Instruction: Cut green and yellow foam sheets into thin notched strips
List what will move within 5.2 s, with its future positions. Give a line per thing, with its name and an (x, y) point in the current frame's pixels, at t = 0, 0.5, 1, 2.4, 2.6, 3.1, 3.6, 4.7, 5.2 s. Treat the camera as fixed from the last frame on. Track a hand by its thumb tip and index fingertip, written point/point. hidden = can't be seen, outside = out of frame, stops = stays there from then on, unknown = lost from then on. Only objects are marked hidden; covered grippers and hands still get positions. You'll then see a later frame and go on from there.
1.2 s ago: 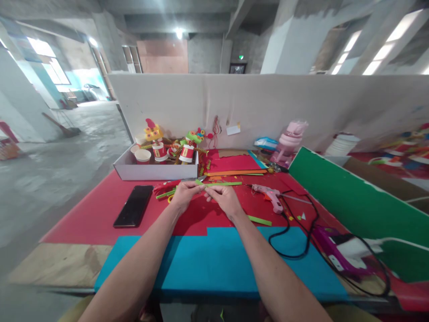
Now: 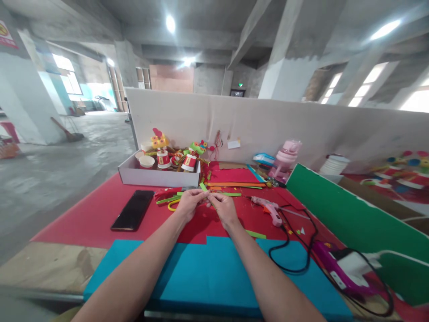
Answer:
long light green foam strip: (208, 193) (206, 193) (204, 195) (206, 195) (212, 200) (208, 194) (212, 191) (215, 202) (216, 214)
left hand: (211, 192)/(210, 196) (210, 192)/(208, 197) (199, 183)/(198, 187) (203, 187)/(201, 192) (199, 184)/(197, 190) (195, 181)/(196, 182) (195, 180)/(195, 180) (196, 181)/(196, 181) (189, 182)/(189, 181)
right hand: (208, 194)/(204, 198) (207, 195)/(204, 200) (205, 196)/(203, 199) (207, 196)/(206, 202) (212, 192)/(211, 194) (207, 197)/(212, 199) (213, 191)/(218, 199) (213, 193)/(210, 210) (212, 196)/(196, 212)

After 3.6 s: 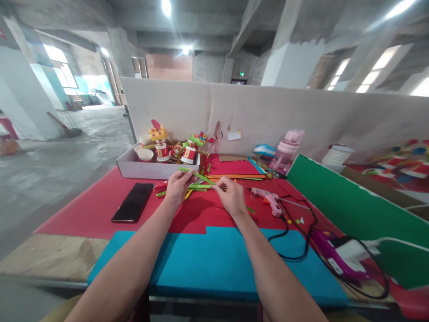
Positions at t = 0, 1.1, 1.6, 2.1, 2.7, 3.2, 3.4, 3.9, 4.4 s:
long light green foam strip: (211, 182) (214, 193) (215, 205) (216, 220) (212, 212) stops
left hand: (194, 172)/(194, 171) (195, 172)/(195, 172) (188, 174)/(187, 173) (200, 181)/(202, 180) (202, 178)/(202, 182) stops
right hand: (212, 183)/(218, 190) (212, 184)/(209, 201) (211, 187)/(195, 203) (203, 189)/(198, 197) (206, 186)/(197, 192) (203, 188)/(197, 193) (203, 189)/(198, 194) (202, 188)/(199, 194) (202, 188)/(201, 196)

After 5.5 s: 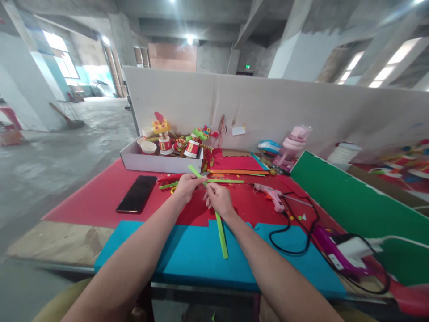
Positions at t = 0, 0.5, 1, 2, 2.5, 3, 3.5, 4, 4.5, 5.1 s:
long light green foam strip: (217, 213) (215, 208) (215, 205) (211, 198) (212, 196) (210, 194) (207, 193) (205, 186) (207, 190) (200, 182)
left hand: (210, 178)/(203, 183) (191, 163)/(191, 165) (212, 179)/(208, 184) (206, 174)/(202, 180) (210, 178)/(206, 182) (211, 180)/(206, 183) (199, 168)/(200, 171) (207, 176)/(202, 181) (209, 178)/(204, 183) (203, 172)/(196, 179)

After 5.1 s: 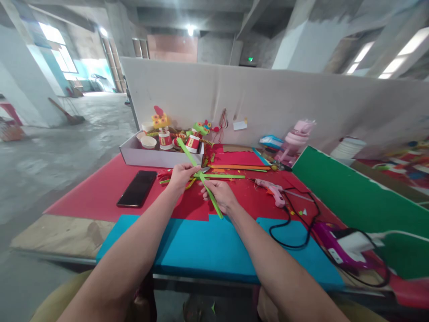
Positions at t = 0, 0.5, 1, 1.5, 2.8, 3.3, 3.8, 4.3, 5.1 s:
long light green foam strip: (200, 176) (196, 173) (191, 170) (186, 167) (180, 164) (176, 161) (194, 179) (206, 186) (171, 160)
left hand: (203, 167)/(196, 174) (197, 163)/(191, 171) (192, 160)/(188, 166) (186, 158)/(182, 162) (179, 156)/(175, 159) (178, 155)/(173, 160) (189, 162)/(188, 165) (207, 174)/(200, 178) (169, 151)/(167, 155)
right hand: (203, 180)/(200, 185) (201, 181)/(199, 187) (200, 183)/(199, 190) (199, 184)/(199, 192) (202, 183)/(195, 190) (203, 180)/(203, 187) (214, 172)/(209, 184) (202, 183)/(200, 192) (200, 192)/(201, 201)

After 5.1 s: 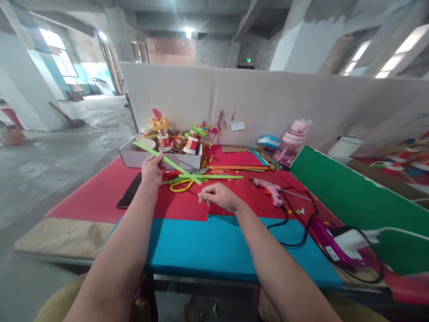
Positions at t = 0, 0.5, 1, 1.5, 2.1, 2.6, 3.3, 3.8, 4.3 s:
long light green foam strip: (169, 162) (210, 182) (214, 173) (208, 170) (206, 165) (202, 163) (214, 159) stops
left hand: (167, 153)/(165, 157) (208, 174)/(206, 179) (212, 176)/(207, 184) (201, 168)/(199, 181) (192, 163)/(191, 174) (177, 164)/(171, 170) (216, 155)/(214, 159) (233, 164)/(231, 161) (233, 160)/(230, 160)
right hand: (198, 192)/(200, 201) (206, 180)/(207, 187) (212, 172)/(214, 180) (229, 165)/(229, 174) (238, 165)/(238, 173) (233, 166)/(229, 174) (221, 183)/(217, 190) (224, 181)/(223, 190) (221, 183)/(221, 191)

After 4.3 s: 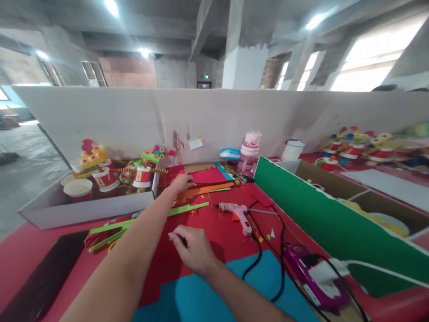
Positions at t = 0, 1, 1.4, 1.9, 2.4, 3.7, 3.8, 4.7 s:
right hand: (171, 235)/(173, 245) (167, 241)/(173, 251) (168, 242)/(172, 250) (166, 244)/(170, 251) (166, 245)/(168, 252) (168, 249)/(173, 256) stops

